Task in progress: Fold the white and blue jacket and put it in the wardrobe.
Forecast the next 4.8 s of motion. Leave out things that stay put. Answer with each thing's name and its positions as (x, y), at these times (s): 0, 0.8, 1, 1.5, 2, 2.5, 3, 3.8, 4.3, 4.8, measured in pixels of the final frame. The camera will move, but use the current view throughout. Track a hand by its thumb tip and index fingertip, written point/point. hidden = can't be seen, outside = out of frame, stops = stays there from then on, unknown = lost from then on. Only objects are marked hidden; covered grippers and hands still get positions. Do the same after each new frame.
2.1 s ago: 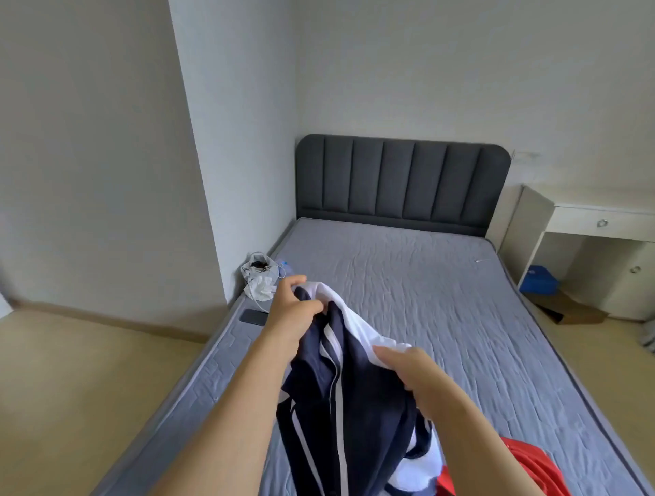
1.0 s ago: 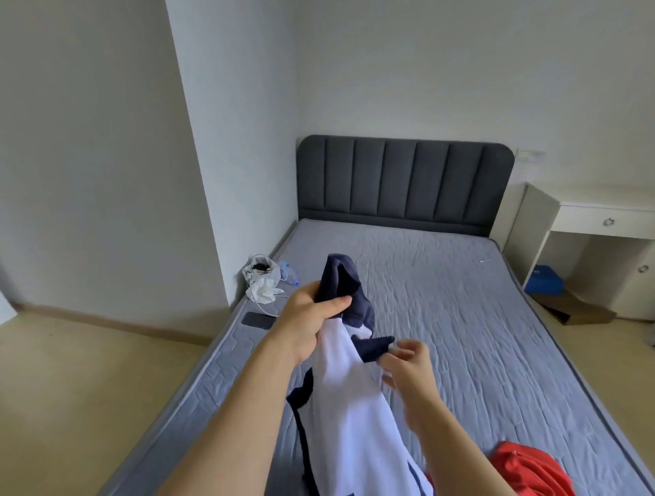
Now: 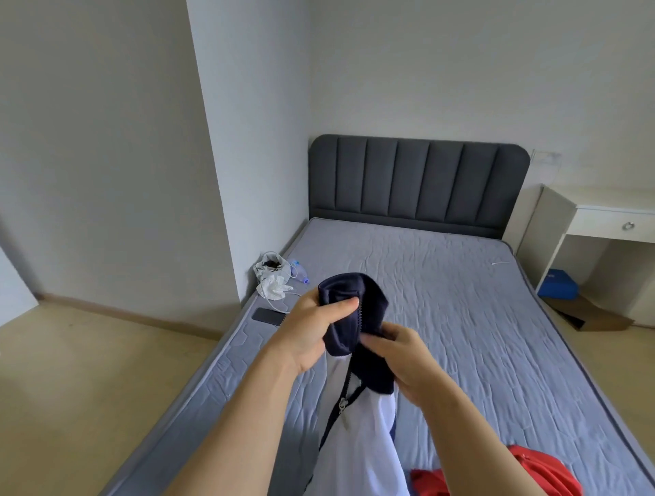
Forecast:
white and navy zip jacket: (356, 409) (359, 401) (362, 389) (362, 407) (374, 416) (287, 453) (191, 494) (298, 399) (300, 405) (307, 425)
left hand: (357, 298)/(362, 290) (356, 321)/(351, 298) (366, 295)/(354, 288) (325, 281)/(326, 287) (320, 325)/(305, 322) (242, 329)/(250, 329) (200, 327)/(195, 344) (291, 318)/(290, 322) (305, 356)/(303, 347) outside/(273, 491)
right hand: (359, 338)/(352, 330) (407, 305)/(382, 306) (364, 322)/(354, 321) (430, 322)/(419, 327) (410, 339)/(419, 337) (357, 360)/(361, 384) (310, 371)/(315, 389) (357, 337)/(352, 338) (326, 382)/(340, 360) outside

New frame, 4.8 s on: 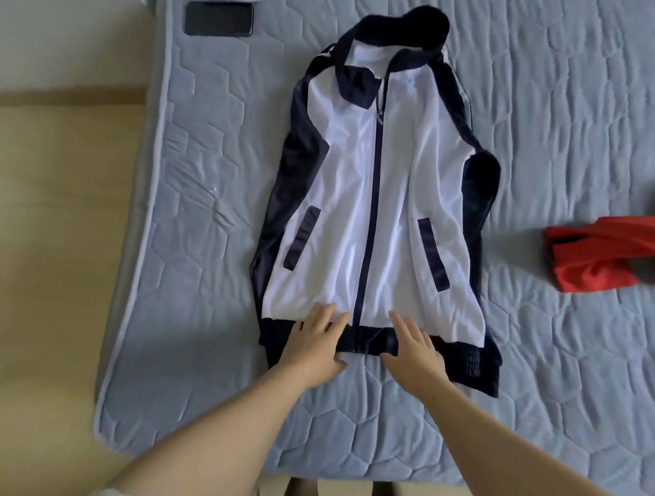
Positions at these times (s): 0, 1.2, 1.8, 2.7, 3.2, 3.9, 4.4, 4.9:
white and navy zip jacket: (374, 210) (390, 285) (391, 297) (364, 284) (317, 280) (299, 282) (379, 291) (386, 278)
left hand: (346, 355)/(347, 306) (347, 442)/(378, 434) (314, 385)/(324, 376) (124, 273)/(123, 268) (47, 300)/(56, 284) (28, 206)/outside (353, 280)/(345, 261) (302, 270)/(294, 273)
right hand: (385, 350)/(390, 306) (467, 461)/(430, 437) (428, 421)/(416, 404) (285, 300)/(290, 282) (222, 303)/(227, 285) (248, 277)/(256, 261) (422, 287)/(421, 279) (429, 252)/(438, 246)

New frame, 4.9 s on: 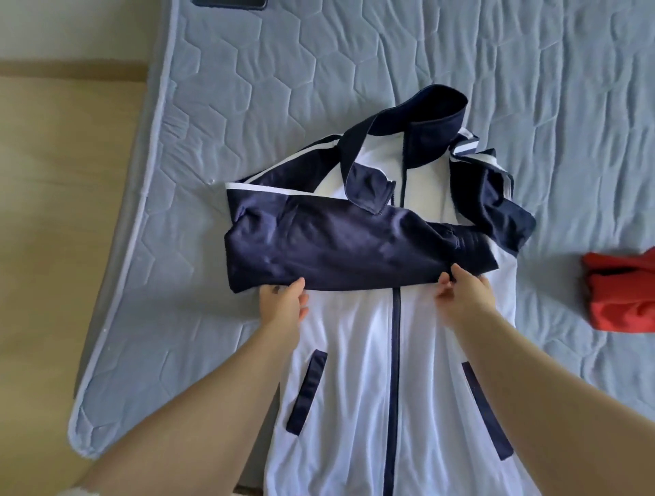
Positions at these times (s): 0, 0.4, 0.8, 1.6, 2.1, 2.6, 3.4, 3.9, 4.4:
white and navy zip jacket: (394, 297) (399, 298) (404, 287) (409, 290) (457, 279) (415, 293) (425, 291) (407, 284) (412, 278)
left hand: (301, 279)/(292, 281) (349, 218)/(337, 233) (440, 119)/(415, 107) (459, 240)/(462, 241) (508, 182)/(495, 179) (497, 245)/(474, 214) (413, 222)/(433, 214) (336, 259)/(347, 254) (354, 204)/(351, 204)
right hand: (446, 271)/(457, 266) (477, 277)/(487, 281) (530, 270)/(523, 270) (525, 266)/(516, 269) outside (533, 274)/(521, 274) (510, 230)/(503, 233) (514, 260)/(508, 266) (534, 220)/(530, 206)

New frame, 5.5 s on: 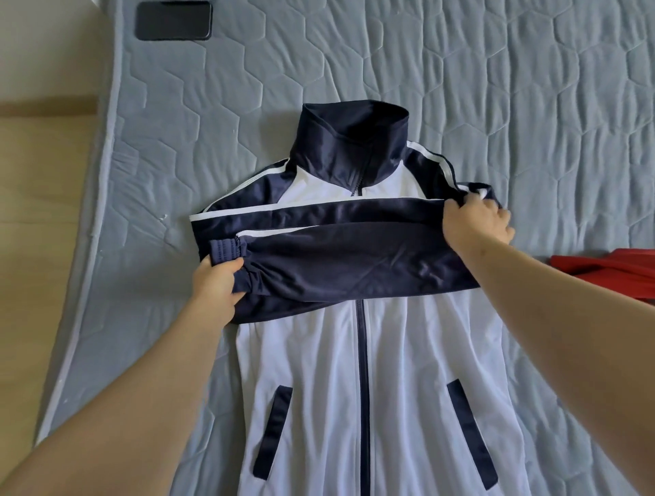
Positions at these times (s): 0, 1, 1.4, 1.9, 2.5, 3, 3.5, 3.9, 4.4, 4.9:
white and navy zip jacket: (361, 302) (359, 316) (360, 317) (361, 327) (360, 334) (341, 424) outside (319, 494) (347, 353) (348, 332)
left hand: (242, 258)/(233, 246) (306, 355)/(314, 326) (310, 474)/(319, 444) outside/(343, 490) outside/(327, 491) outside outside (175, 467)/(179, 474) (219, 364)/(239, 308) (220, 361)/(204, 345)
right hand: (456, 199)/(467, 196) (385, 342)/(376, 303) outside/(374, 449) outside/(375, 489) outside outside outside (427, 490)/(402, 447) (423, 401)/(402, 349) (345, 407)/(343, 377)

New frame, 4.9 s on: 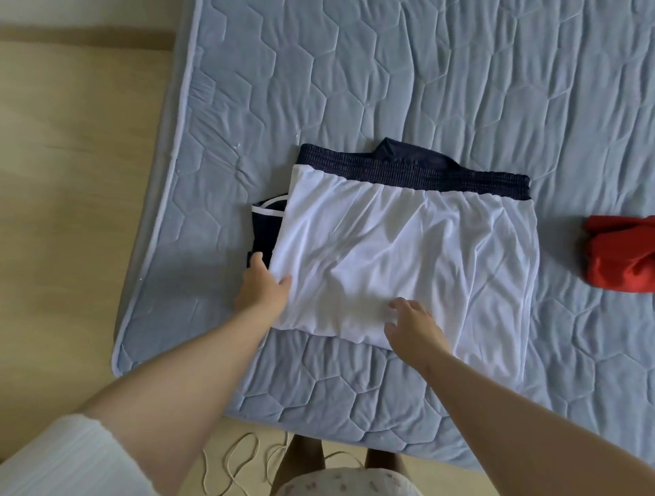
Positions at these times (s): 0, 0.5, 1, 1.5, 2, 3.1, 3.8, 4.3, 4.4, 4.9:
white and navy zip jacket: (399, 261) (393, 256) (389, 251) (392, 246) (405, 247) (450, 256) (442, 260) (345, 240) (223, 157) hidden
left hand: (285, 274)/(268, 261) (288, 234)/(265, 225) (282, 155)/(279, 160) (291, 249)/(257, 243) (332, 232)/(330, 217) (415, 274)/(390, 265) (407, 272)/(403, 278) (259, 143)/(252, 170) unknown
right hand: (393, 319)/(389, 299) (385, 313)/(383, 298) (406, 201)/(430, 172) (387, 275)/(405, 246) (427, 286)/(449, 259) (495, 317)/(502, 311) (470, 286)/(469, 297) (476, 186)/(493, 148) (466, 21)/outside unknown

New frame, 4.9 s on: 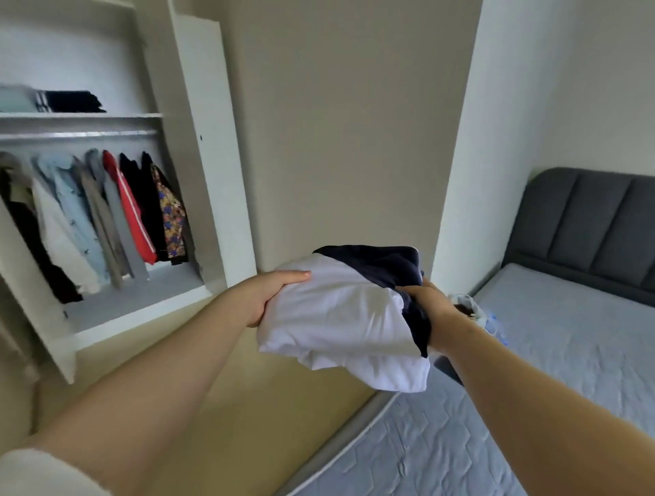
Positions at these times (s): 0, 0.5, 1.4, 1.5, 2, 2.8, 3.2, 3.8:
white and navy zip jacket: (346, 315) (172, 272) (99, 208) (100, 199) (75, 168) (76, 104) (77, 83) (60, 75)
left hand: (316, 277)/(311, 290) (133, 242)/(135, 256) (66, 190)/(71, 202) (67, 179)/(72, 192) (33, 152)/(45, 156) (43, 87)/(50, 93) (43, 64)/(51, 72) (33, 64)/(40, 71)
right hand: (395, 289)/(399, 270) (212, 246)/(213, 230) (131, 194)/(123, 185) (128, 186)/(120, 178) (100, 157)/(96, 151) (96, 93)/(94, 94) (97, 75)/(100, 83) (78, 70)/(79, 73)

